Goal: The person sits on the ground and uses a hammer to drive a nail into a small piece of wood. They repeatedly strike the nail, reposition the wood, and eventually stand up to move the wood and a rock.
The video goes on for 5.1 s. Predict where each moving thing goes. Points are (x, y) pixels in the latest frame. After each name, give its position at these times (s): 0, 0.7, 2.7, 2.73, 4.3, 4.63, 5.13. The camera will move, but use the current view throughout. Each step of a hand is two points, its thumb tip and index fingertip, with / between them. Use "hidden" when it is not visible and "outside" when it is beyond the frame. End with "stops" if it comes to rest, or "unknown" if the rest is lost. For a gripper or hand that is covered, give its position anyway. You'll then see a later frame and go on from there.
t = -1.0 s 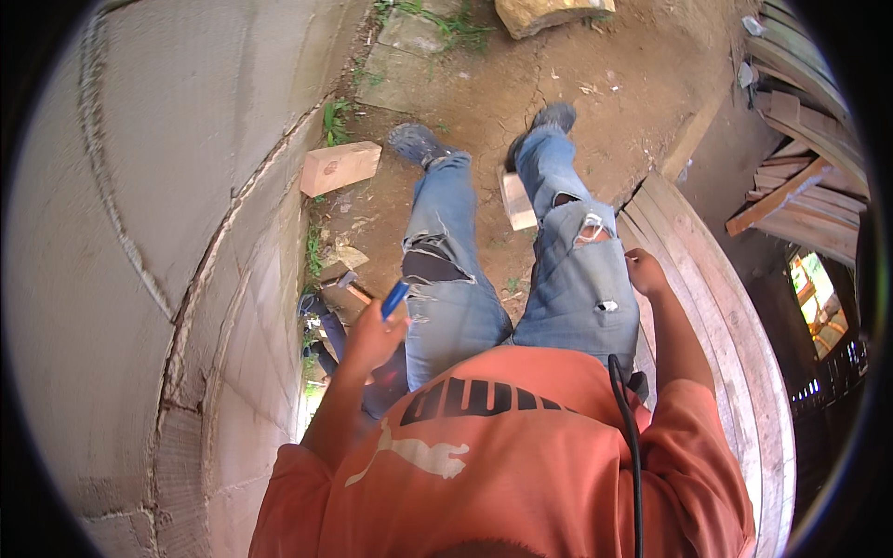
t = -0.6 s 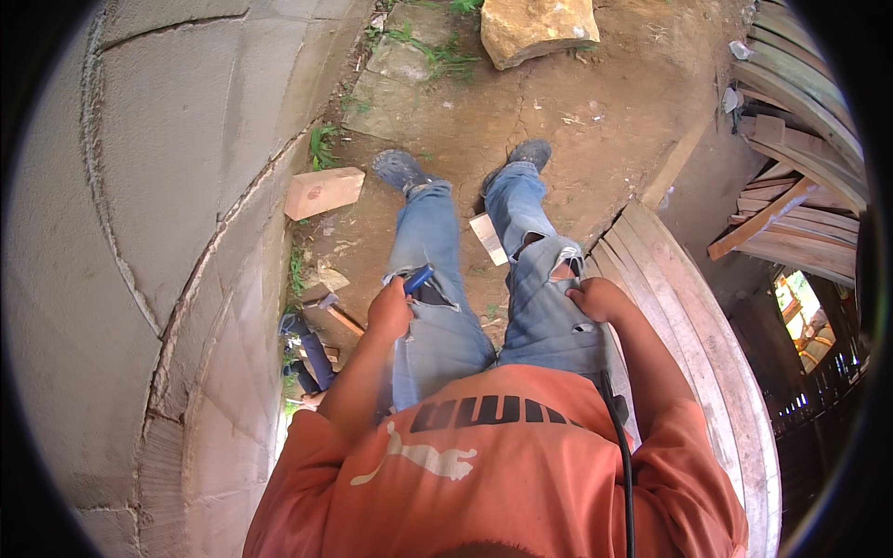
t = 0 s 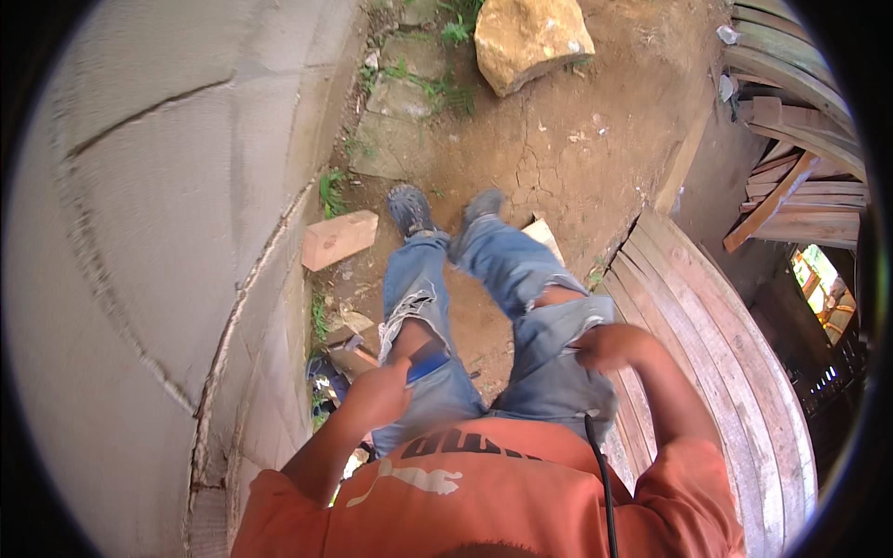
blue-handled screwdriver: (426, 365) (420, 261) (406, 349) (406, 348) (491, 280) (455, 227) (449, 220)
left hand: (407, 388)/(403, 375) (403, 283)/(396, 274) (421, 350)/(415, 360) (421, 351)/(414, 360) (495, 298)/(482, 300) (436, 328)/(431, 330) (417, 286)/(416, 284)
right hand: (581, 364)/(582, 364) (528, 22)/(563, 14) (433, 168)/(429, 161) (436, 184)/(430, 175) (495, 270)/(480, 265) (462, 229)/(457, 225) (458, 220)/(455, 218)

